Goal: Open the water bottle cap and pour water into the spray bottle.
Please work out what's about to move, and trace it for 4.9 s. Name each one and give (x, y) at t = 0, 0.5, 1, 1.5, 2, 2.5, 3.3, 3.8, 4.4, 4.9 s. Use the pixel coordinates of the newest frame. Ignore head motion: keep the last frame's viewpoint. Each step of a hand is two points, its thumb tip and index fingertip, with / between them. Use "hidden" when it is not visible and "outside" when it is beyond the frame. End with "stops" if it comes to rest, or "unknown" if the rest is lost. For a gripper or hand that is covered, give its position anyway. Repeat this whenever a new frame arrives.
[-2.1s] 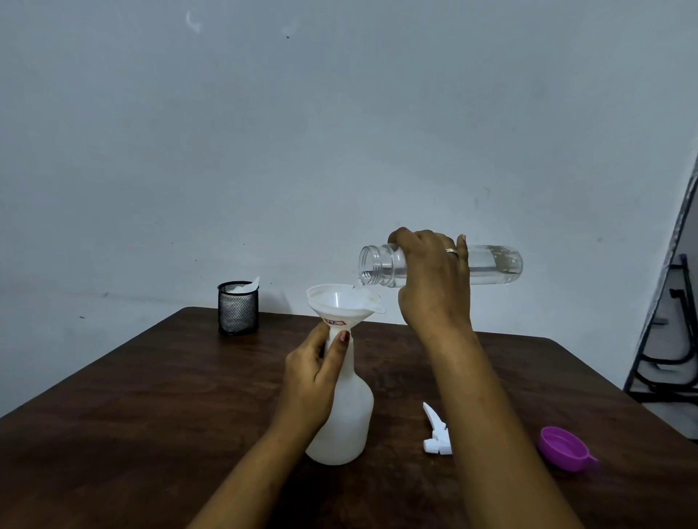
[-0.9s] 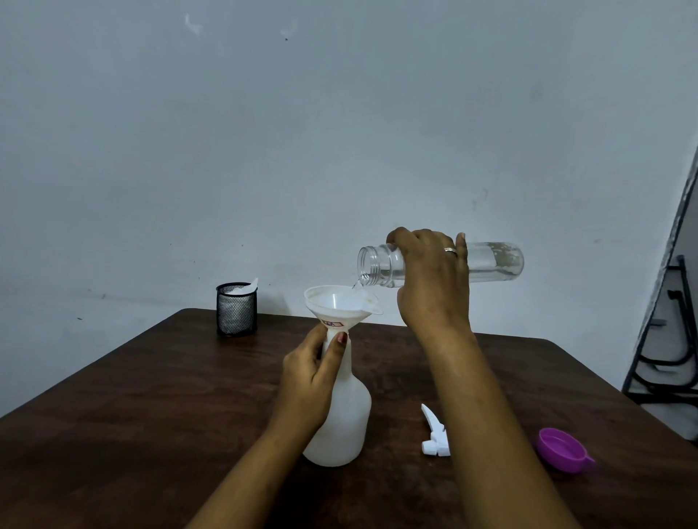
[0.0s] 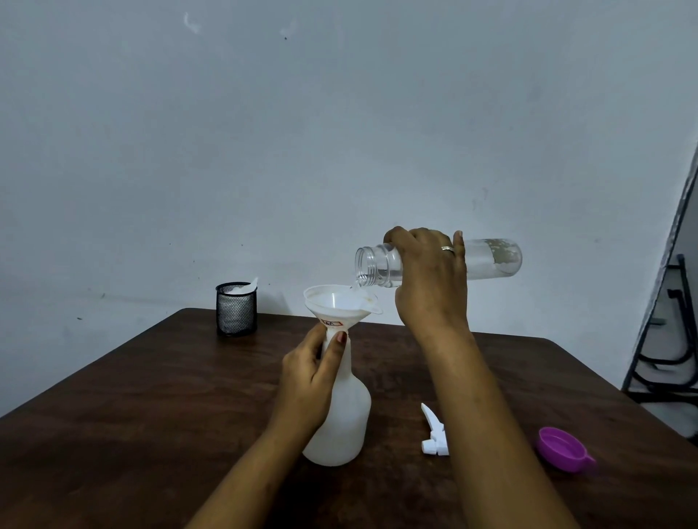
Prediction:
clear water bottle: (438, 262) (438, 261) (439, 260) (434, 259) (431, 257) (428, 255) (410, 250) (404, 238) (398, 225) (407, 223)
left hand: (343, 332)/(350, 349) (341, 335)/(347, 347) (340, 335)/(344, 352) (341, 331)/(347, 348) (339, 331)/(345, 347) (338, 332)/(350, 337) (330, 330)/(339, 339) (330, 330)/(342, 331) (331, 330)/(342, 330) (332, 332)/(342, 323)
right hand: (423, 274)/(391, 241) (422, 274)/(390, 241) (422, 273)/(390, 240) (415, 271)/(385, 240) (415, 277)/(381, 246) (410, 272)/(379, 244) (382, 274)/(360, 250) (363, 274)/(347, 251) (358, 264)/(342, 247) (374, 252)/(349, 242)

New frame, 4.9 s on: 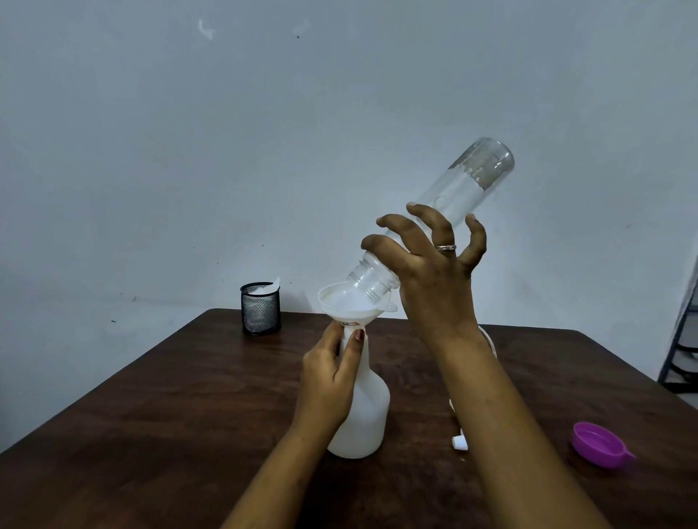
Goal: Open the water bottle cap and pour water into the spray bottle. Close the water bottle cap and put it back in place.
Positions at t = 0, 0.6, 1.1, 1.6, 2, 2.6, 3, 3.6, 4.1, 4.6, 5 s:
clear water bottle: (432, 220) (436, 220) (421, 260) (401, 147) (200, 206) (190, 388) (201, 379) (206, 378) (217, 374) (219, 371) (216, 362)
purple bottle cap: (600, 445) (600, 445) (600, 445) (600, 445) (600, 445) (600, 445) (600, 445) (555, 390) (517, 344) (275, 236) (210, 272)
left hand: (359, 331)/(368, 322) (358, 332)/(368, 321) (362, 333)/(366, 336) (332, 317)/(302, 266) (236, 237)/(195, 184) (233, 394)/(201, 362) (236, 390)/(207, 356) (240, 384)/(210, 354) (250, 380)/(222, 350) (248, 376)/(222, 345) (238, 371)/(223, 337)
right hand: (399, 251)/(373, 241) (407, 253)/(376, 239) (427, 283)/(397, 224) (351, 142)/(429, 90) (146, 193)/(225, 145) (164, 378)/(205, 328) (477, 303)/(476, 312) (531, 436)/(557, 425) (507, 347)/(534, 342) (270, 240)/(297, 208) (198, 286)/(223, 260)

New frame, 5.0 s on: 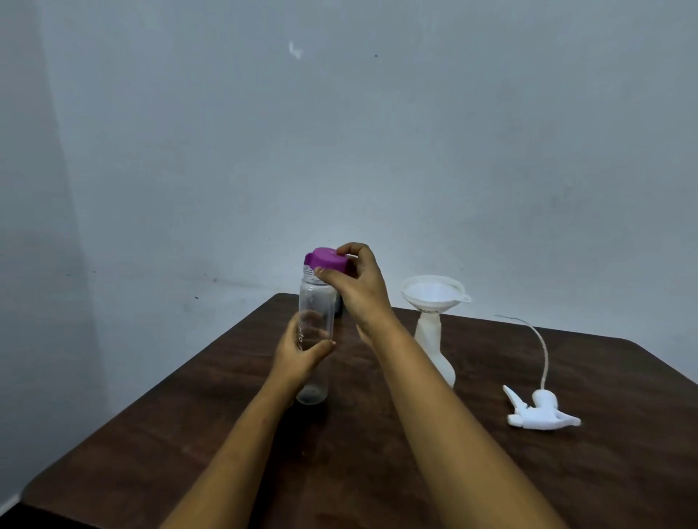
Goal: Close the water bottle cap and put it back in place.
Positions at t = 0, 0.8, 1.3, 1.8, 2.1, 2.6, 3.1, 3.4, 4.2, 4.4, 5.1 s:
purple bottle cap: (328, 261) (323, 269) (325, 271) (328, 274) (324, 272) (324, 272) (322, 273) (322, 273) (312, 275) (314, 274) (317, 266)
left hand: (332, 341)/(320, 313) (334, 344)/(326, 313) (337, 345)/(327, 314) (342, 346)/(331, 314) (337, 342)/(323, 308) (339, 341)/(321, 306) (336, 342)/(319, 305) (336, 340)/(317, 304) (331, 344)/(320, 316) (327, 345)/(321, 317) (332, 353)/(306, 306)
right hand: (316, 271)/(335, 252) (296, 278)/(321, 255) (295, 279)/(323, 255) (294, 282)/(309, 257) (291, 282)/(323, 254) (292, 290)/(329, 253) (290, 293)/(332, 236) (291, 292)/(333, 246) (306, 274)/(305, 257) (307, 274)/(307, 259) (301, 339)/(317, 313)

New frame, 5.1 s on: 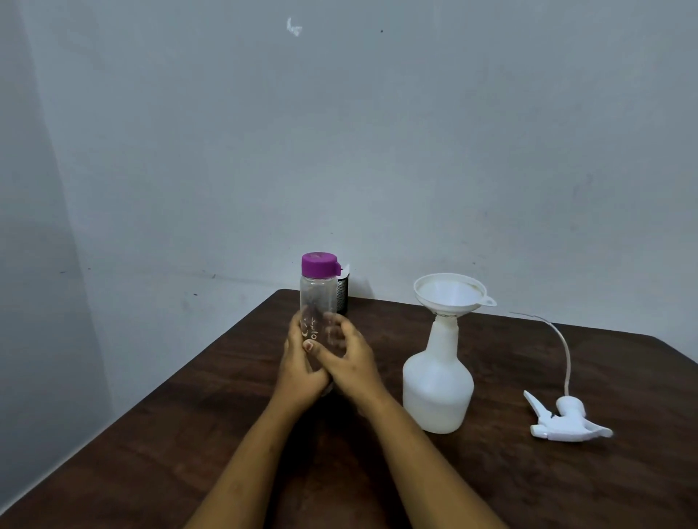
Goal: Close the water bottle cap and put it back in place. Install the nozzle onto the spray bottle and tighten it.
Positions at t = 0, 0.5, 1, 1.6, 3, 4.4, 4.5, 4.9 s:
clear water bottle: (318, 327) (351, 284) (377, 272) stops
purple bottle cap: (320, 265) (360, 235) (381, 235) stops
white plastic funnel: (450, 294) (450, 294) (450, 294) (450, 294) (457, 269) (469, 300) (465, 298) (439, 310)
left hand: (338, 360)/(308, 307) (314, 351)/(309, 316) (303, 318)/(309, 302) (308, 318)/(317, 301) (449, 331)/(435, 304) (396, 324)/(399, 318) (397, 319)/(400, 313) (400, 318)/(403, 311)
right hand: (303, 344)/(320, 315) (337, 292)/(361, 284) (368, 282)/(389, 278) (350, 289)/(399, 289) (430, 276)/(448, 235) (474, 297)/(479, 287) (468, 295)/(474, 284) (444, 300)/(447, 288)

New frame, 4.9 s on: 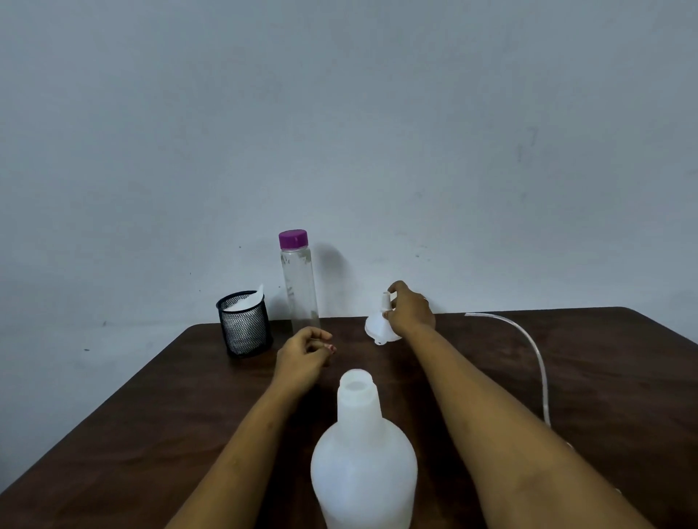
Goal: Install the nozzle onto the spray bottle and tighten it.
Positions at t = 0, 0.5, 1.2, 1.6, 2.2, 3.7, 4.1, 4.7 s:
white plastic funnel: (383, 324) (373, 344) stops
white trigger spray nozzle with tube: (543, 382) (543, 382) (543, 382) (507, 441) (477, 268) (329, 259) (313, 312) (312, 314)
translucent white spray bottle: (363, 464) (363, 464) (363, 464) (363, 464) (317, 425) (315, 429) (325, 437) (327, 440)
left hand: (329, 350)/(331, 341) (325, 361)/(327, 353) (316, 381)/(332, 386) (354, 376)/(350, 382) (327, 375)/(308, 352) (326, 381)/(307, 334) (332, 363)/(310, 324) (305, 349)/(305, 331)
right hand: (389, 309)/(391, 293) (405, 307)/(399, 289) (491, 465)/(534, 434) (488, 434)/(500, 378) (516, 314)/(461, 248) (355, 313)/(317, 326) (347, 346)/(247, 324) (318, 317)/(242, 248)

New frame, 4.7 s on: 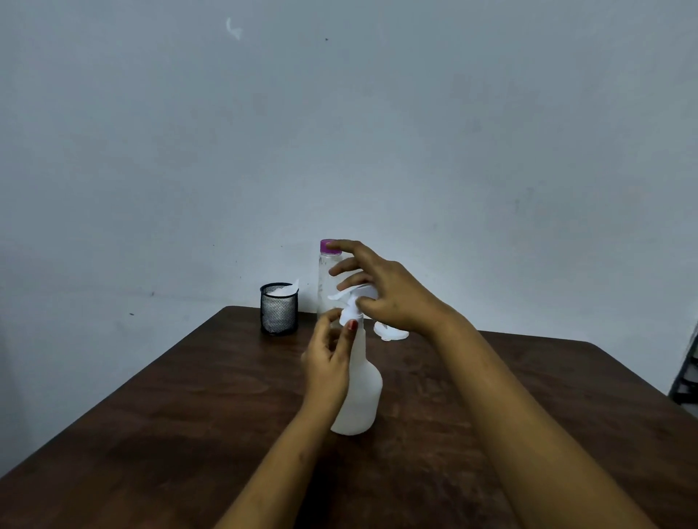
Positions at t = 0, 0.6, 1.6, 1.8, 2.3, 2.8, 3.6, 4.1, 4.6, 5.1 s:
white trigger spray nozzle with tube: (353, 300) (366, 299) (363, 305) (363, 304) (364, 305) (361, 307) (346, 303) (347, 303) (350, 299) (466, 327)
translucent white spray bottle: (357, 385) (357, 386) (357, 389) (356, 388) (356, 387) (356, 387) (355, 388) (354, 388) (355, 391) (465, 454)
left hand: (352, 320)/(350, 310) (355, 326)/(355, 312) (360, 349)/(348, 322) (357, 347)/(349, 323) (359, 347)/(347, 328) (360, 349)/(348, 328) (362, 347)/(343, 313) (358, 359)/(354, 337) (358, 360)/(353, 352) (468, 403)/(475, 394)
right hand: (366, 299)/(327, 246) (347, 332)/(342, 314) (349, 343)/(346, 317) (343, 334)/(347, 316) (368, 311)/(349, 308) (347, 330)/(346, 316) (340, 333)/(348, 318) (346, 332)/(340, 323) (338, 323)/(347, 327) (428, 350)/(425, 346)

